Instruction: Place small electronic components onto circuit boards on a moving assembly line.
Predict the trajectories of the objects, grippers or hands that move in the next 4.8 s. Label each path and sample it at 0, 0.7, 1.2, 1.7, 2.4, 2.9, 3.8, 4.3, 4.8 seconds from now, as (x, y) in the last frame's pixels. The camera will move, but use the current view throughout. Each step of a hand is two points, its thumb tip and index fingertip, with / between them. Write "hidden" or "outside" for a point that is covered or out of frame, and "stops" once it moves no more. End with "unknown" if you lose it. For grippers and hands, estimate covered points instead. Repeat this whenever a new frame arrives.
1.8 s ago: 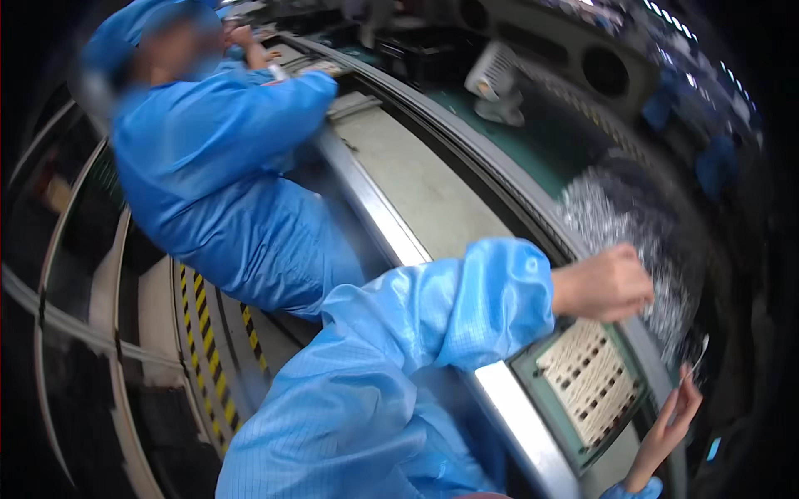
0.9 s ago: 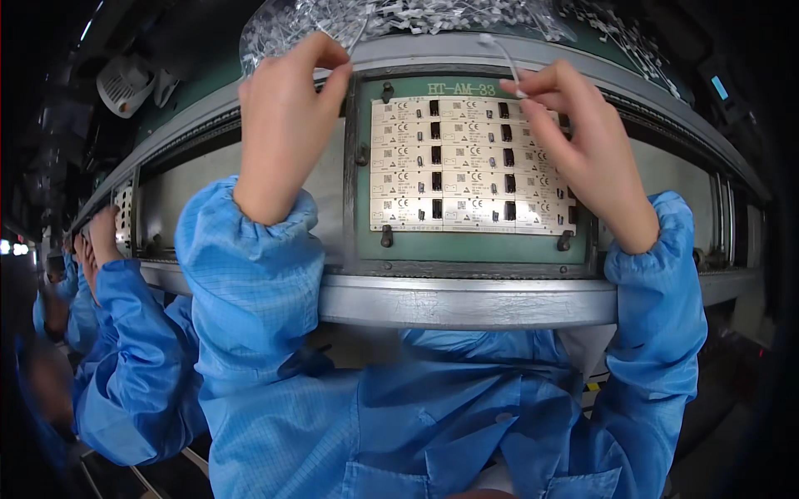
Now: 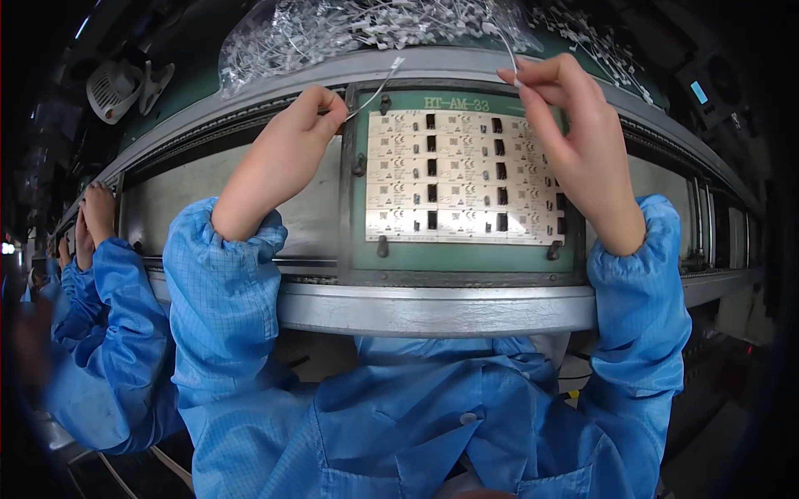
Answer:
short white wire with connectors: (509, 51) (448, 79) (433, 79) (410, 73) (412, 81) (423, 91) stops
short white wire with connectors: (376, 91) (346, 61) (328, 77) (357, 66) (363, 78) (367, 72) hidden hidden hidden
left hand: (338, 108)/(336, 114) (331, 72)/(327, 62) (319, 96)/(308, 91) (335, 100)/(334, 93) (349, 122)/(351, 117) (356, 116)/(356, 111) (389, 133)/(379, 129) (394, 125)/(384, 126) (377, 128)/(375, 119)
right hand: (529, 90)/(527, 76) (464, 117)/(466, 114) (454, 115)/(449, 113) (471, 121)/(432, 109) (469, 138)/(428, 116) (623, 40)/(601, 16) (575, 43)/(583, 44) (601, 35)/(602, 30) (605, 24)/(606, 6)

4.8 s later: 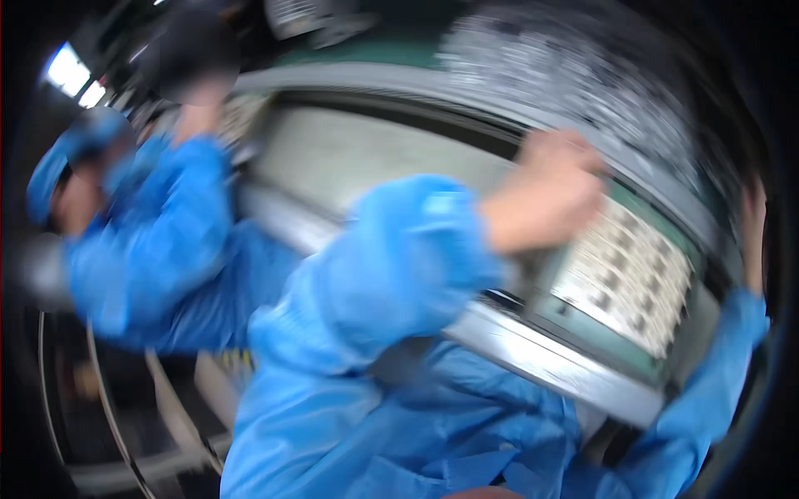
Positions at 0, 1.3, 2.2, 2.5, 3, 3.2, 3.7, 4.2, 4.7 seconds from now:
short white wire with connectors: hidden hidden (609, 265) (656, 279) (677, 210) (673, 212) (646, 188) (631, 179) (599, 175)
left hand: (587, 210)/(587, 200) (633, 300)/(645, 279) (658, 228)/(661, 208) (650, 268)/(661, 256) (645, 224)/(665, 227) (638, 219)/(661, 226) (621, 197)/(631, 200) (610, 190)/(615, 187) (580, 218)/(582, 211)
right hand: (748, 188)/(753, 172) (724, 215)/(722, 198) (670, 255)/(672, 246) (670, 259)/(671, 253) (672, 264)/(675, 261) (673, 263)/(676, 259) (675, 278)/(664, 260) (711, 189)/(713, 191) (743, 178)/(737, 184)

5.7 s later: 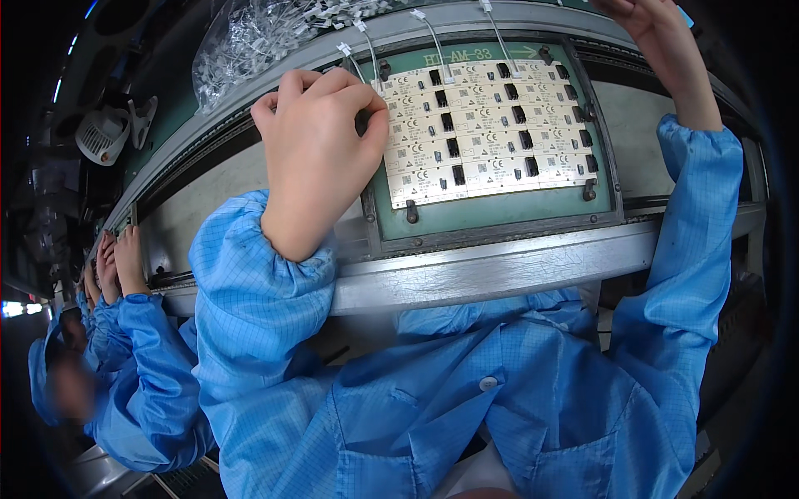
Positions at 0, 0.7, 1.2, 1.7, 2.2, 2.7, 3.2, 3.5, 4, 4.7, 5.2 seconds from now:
short white wire with connectors: (357, 67) (357, 63) (342, 56) (362, 71) hidden hidden hidden (369, 90) stops
short white wire with connectors: hidden hidden hidden hidden hidden (539, 16) (570, 20) outside (508, 18) (484, 16) (490, 21)
left hand: (372, 112)/(369, 110) (368, 105)/(374, 101) (364, 101)/(366, 94) (370, 107)/(374, 98) (394, 138)/(388, 134) (436, 131)/(427, 128) (403, 71)/(401, 59) (305, 54)/(300, 33) (374, 8)/outside (306, 3)/outside (292, 39)/(284, 27)

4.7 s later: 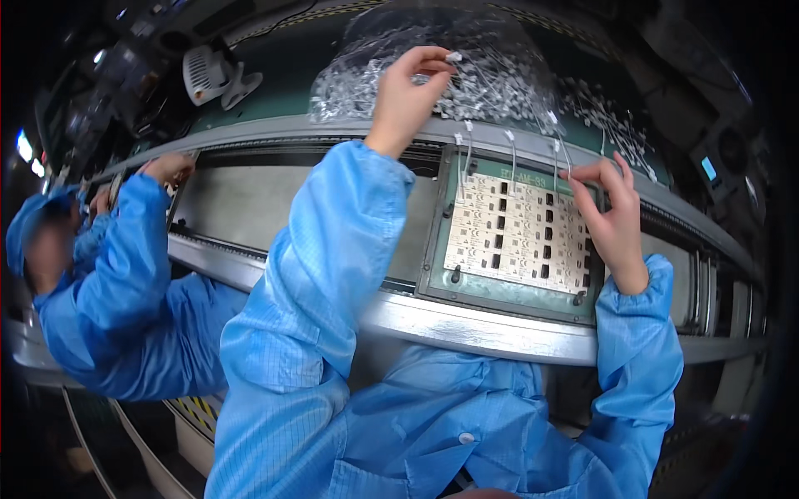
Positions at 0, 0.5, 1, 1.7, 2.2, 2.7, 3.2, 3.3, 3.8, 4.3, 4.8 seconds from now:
short white wire with connectors: (563, 147) (570, 154) (569, 158) (563, 152) (557, 158) (550, 164) (537, 155) (520, 165) (520, 178) (517, 173) (520, 180)
short white wire with connectors: hidden hidden hidden (451, 73) (465, 47) (452, 34) (497, 113) (497, 118) (485, 135) (472, 133) (470, 140)
left hand: (448, 74)/(447, 53) (416, 93)/(414, 80) (406, 64)/(400, 64) (426, 56)/(422, 55) (465, 57)/(453, 41) (385, 18)/(384, 7) (478, 165)/(486, 161) (470, 167)/(486, 164) (479, 169)/(485, 172) (477, 171)/(477, 167) (442, 136)/(437, 134)
right hand: (577, 182)/(578, 181) (578, 188)/(578, 187) (575, 191)/(576, 189) (572, 193)/(572, 190) (570, 200)/(566, 194) (572, 188)/(569, 177) (554, 175)/(552, 167) (530, 187)/(534, 177) (529, 210)/(533, 204) (529, 205)/(533, 200) (552, 218)/(534, 213)

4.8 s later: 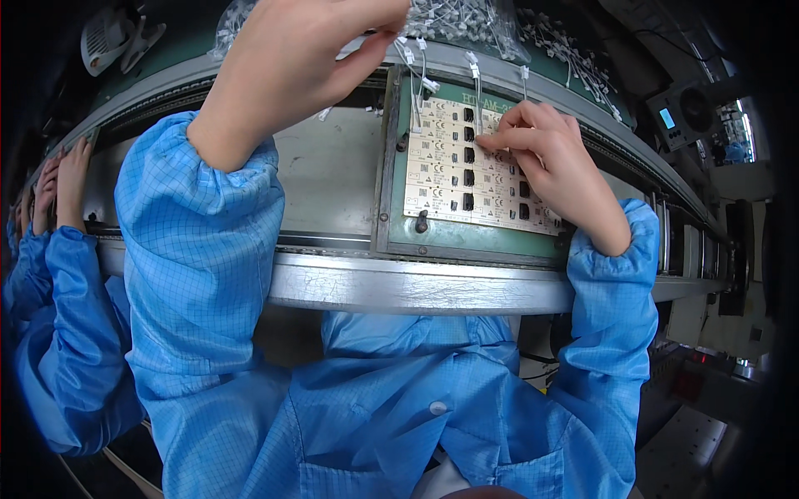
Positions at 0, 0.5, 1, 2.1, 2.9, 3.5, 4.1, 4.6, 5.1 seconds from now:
short white wire with connectors: (431, 52) (427, 60) (424, 67) (433, 87) (415, 98) (428, 105) (427, 93) (414, 108) (414, 108)
left hand: (396, 40)/(393, 35) (377, 28)/(380, 25) (424, 121)/(429, 117) (408, 136)/(412, 131) (393, 147)/(396, 139) (401, 149)/(404, 144) (401, 158)/(410, 151) (374, 44)/(385, 35) (364, 25)/(361, 20)
right hand: (517, 148)/(494, 143) (409, 46)/(418, 40) (473, 19)/(458, 9) (435, 19)/(408, 7) (423, 3)/(418, 1) outside (588, 94)/(574, 110) (573, 98)/(554, 117) (548, 93)/(543, 91)

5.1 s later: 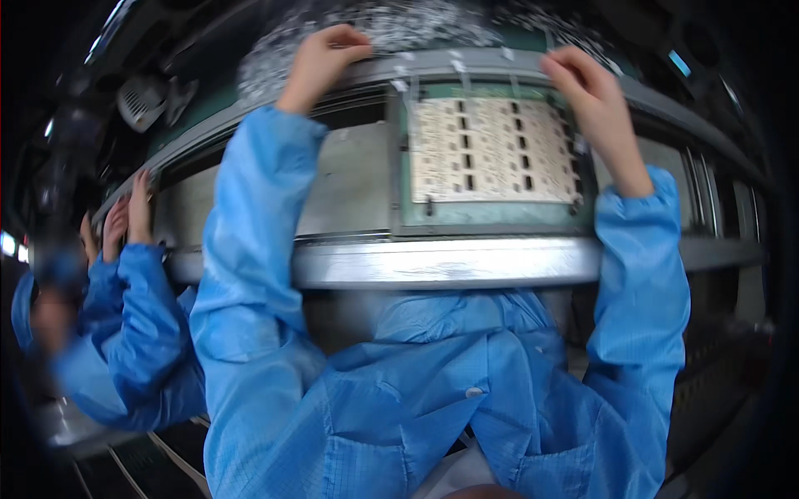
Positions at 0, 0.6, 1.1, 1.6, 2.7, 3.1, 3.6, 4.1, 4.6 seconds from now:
short white wire with connectors: hidden hidden (543, 49) (478, 107) (476, 106) (473, 96) (482, 115) stops
short white wire with connectors: hidden hidden hidden (369, 65) (398, 178) (389, 151) (375, 113) (358, 68) (352, 21)
left hand: (370, 50)/(367, 46) (382, 14)/(375, 15) (269, 32)/(274, 38) (376, 77)/(405, 39) (382, 170)/(390, 148) (397, 182)/(406, 168) (389, 154)/(388, 146) (365, 78)/(365, 75) (347, 24)/(355, 11)
right hand: (543, 69)/(543, 69) (559, 67)/(553, 58) (537, 93)/(536, 85) (504, 142)/(506, 137) (525, 152)/(504, 138) (538, 142)/(509, 130) (577, 123)/(564, 95) (605, 142)/(598, 106) (447, 67)/(454, 60)

